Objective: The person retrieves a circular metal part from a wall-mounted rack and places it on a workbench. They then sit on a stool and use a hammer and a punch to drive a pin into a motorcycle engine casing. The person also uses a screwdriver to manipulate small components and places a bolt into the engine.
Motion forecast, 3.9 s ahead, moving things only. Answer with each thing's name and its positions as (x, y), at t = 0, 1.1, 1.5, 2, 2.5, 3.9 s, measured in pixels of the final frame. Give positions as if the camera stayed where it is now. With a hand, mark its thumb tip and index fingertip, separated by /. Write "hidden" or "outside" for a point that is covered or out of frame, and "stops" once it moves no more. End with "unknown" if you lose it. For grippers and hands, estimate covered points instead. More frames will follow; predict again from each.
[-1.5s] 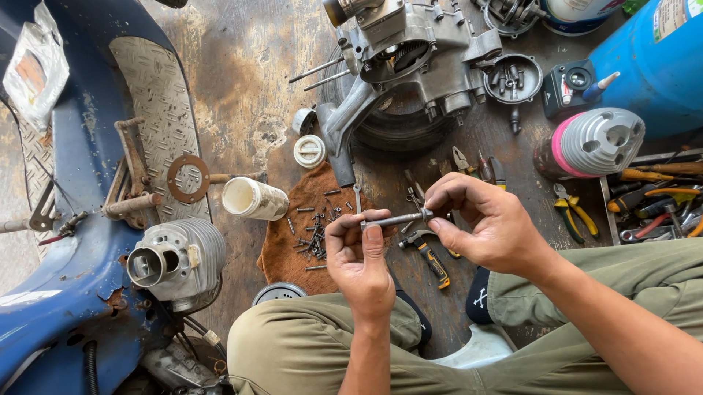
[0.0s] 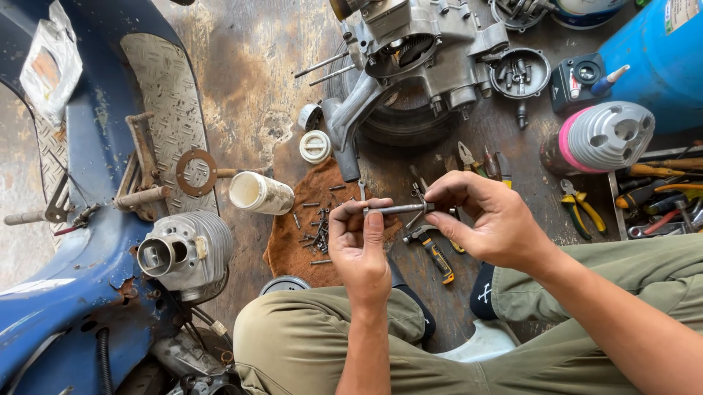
long steel bolt: (398, 208) (401, 206) (409, 209) (417, 209) (415, 216) (415, 219)
left hand: (374, 213)/(363, 209) (381, 210)/(370, 206) (386, 208)/(387, 195) (396, 215)/(410, 203) (411, 220)/(417, 211) (417, 225)/(418, 218)
right hand: (434, 215)/(430, 199) (436, 219)/(432, 192) (429, 217)/(430, 203) (445, 212)/(436, 200) (441, 220)/(429, 204) (444, 218)/(434, 219)

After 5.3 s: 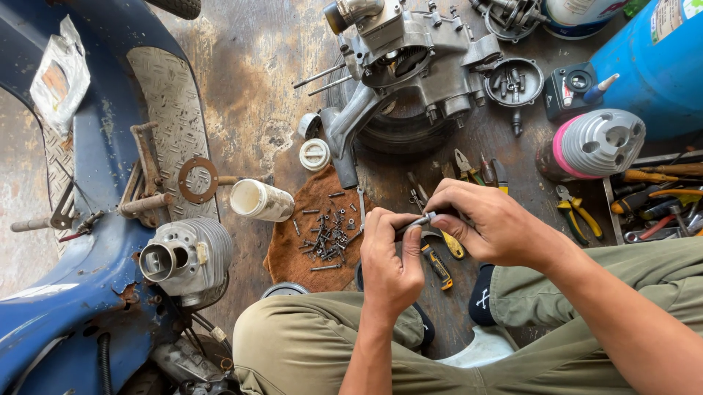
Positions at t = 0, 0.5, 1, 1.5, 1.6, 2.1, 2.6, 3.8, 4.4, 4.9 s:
left hand: (417, 225)/(421, 224) (410, 220)/(421, 230) (418, 220)/(420, 212) (409, 217)/(417, 218) (419, 222)/(418, 209) (406, 213)/(417, 220) (412, 218)/(416, 217) (407, 225)/(419, 228) stops
right hand: (437, 216)/(431, 217) (438, 218)/(427, 211) (442, 210)/(432, 206) (441, 212)/(430, 206) (441, 209)/(431, 205) (439, 211)/(430, 206) (442, 209)/(433, 203) (437, 235)/(427, 209) (428, 241)/(425, 214) (435, 227)/(428, 218)

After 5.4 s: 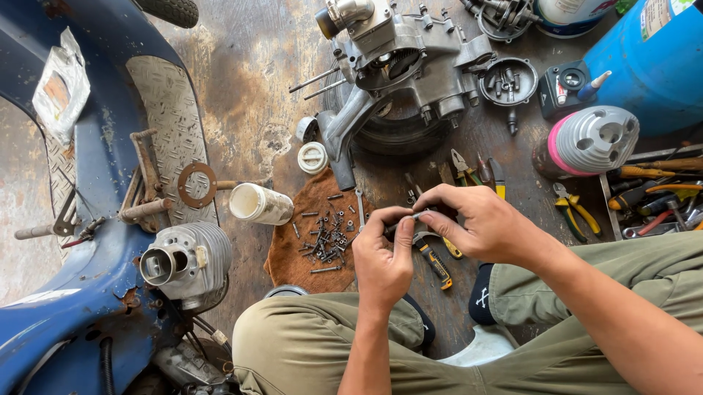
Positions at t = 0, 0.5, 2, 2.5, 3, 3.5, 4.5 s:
long steel bolt: (411, 217) (404, 216) (397, 217) (415, 205) (424, 200) (430, 195) outside
left hand: (409, 219)/(413, 214) (401, 217)/(408, 210) (390, 204)/(395, 188) (424, 215)/(427, 202) (431, 223)/(438, 206) (444, 221)/(450, 214) (468, 52)/(464, 14)
right hand: (430, 216)/(419, 210) (426, 218)/(415, 216) (443, 198)/(418, 197) (423, 207)/(406, 200) (429, 190)/(420, 178) (433, 189)/(422, 174) outside

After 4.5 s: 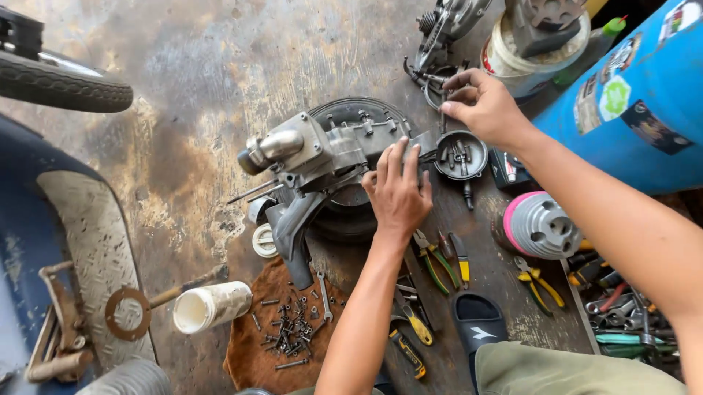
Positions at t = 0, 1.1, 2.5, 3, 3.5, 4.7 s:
long steel bolt: (444, 114) (417, 120) (417, 130) stops
right hand: (449, 110)/(447, 90) (423, 122)/(416, 117) (428, 127)/(421, 133) (430, 128)/(423, 139) (431, 124)/(418, 130) (426, 129)/(423, 136)

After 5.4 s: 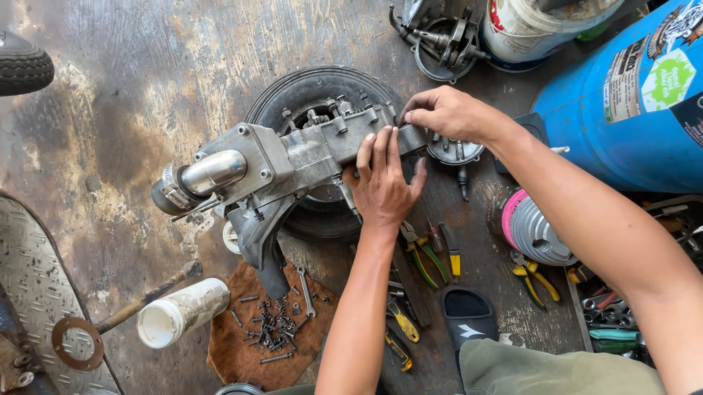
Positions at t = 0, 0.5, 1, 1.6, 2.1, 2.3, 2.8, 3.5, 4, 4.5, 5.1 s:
long steel bolt: (402, 118) (401, 118) (399, 115) hidden hidden hidden hidden hidden (512, 205) (521, 279) (612, 326)
left hand: (418, 158)/(395, 127) (413, 162)/(394, 126) (412, 160)/(394, 125) (411, 162)/(398, 129) (406, 155)/(410, 150) (404, 155)/(408, 148) (402, 157)/(401, 143) (398, 162)/(396, 127) (386, 191)/(389, 158) (503, 289)/(514, 271) (623, 341)/(632, 328)
right hand: (407, 119)/(404, 122) (408, 118)/(408, 124) (410, 115)/(401, 114) (413, 119)/(411, 115) (425, 140)/(419, 143) (429, 134)/(419, 135) (466, 126)/(442, 112) (468, 131)/(438, 110) (529, 202)/(521, 190) (537, 286)/(531, 273) (612, 339)/(598, 318)

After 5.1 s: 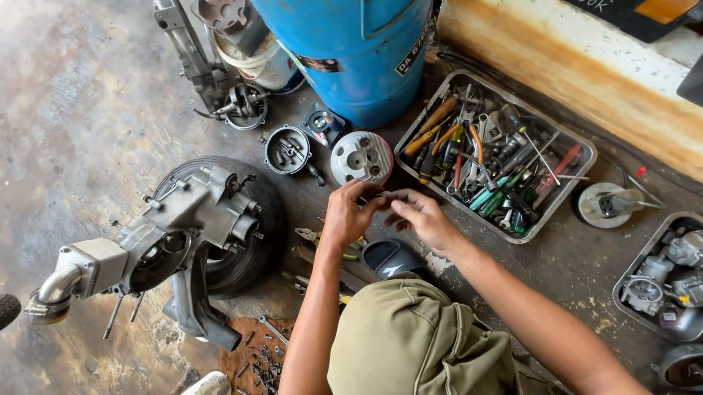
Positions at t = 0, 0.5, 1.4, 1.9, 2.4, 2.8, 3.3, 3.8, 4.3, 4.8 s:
long steel bolt: (382, 196) (378, 205) (337, 226) (296, 136) outside outside (349, 95) outside hidden hidden
left hand: (387, 200)/(383, 189) (377, 207)/(374, 207) (336, 228)/(336, 222) (286, 166)/(292, 159) (248, 107)/(258, 103) (262, 115)/(272, 110) (296, 115)/(304, 110) outside outside outside
right hand: (393, 203)/(386, 197) (385, 210)/(379, 199) (335, 233)/(329, 226) (293, 142)/(282, 132) outside outside (339, 97)/(325, 91) outside outside outside

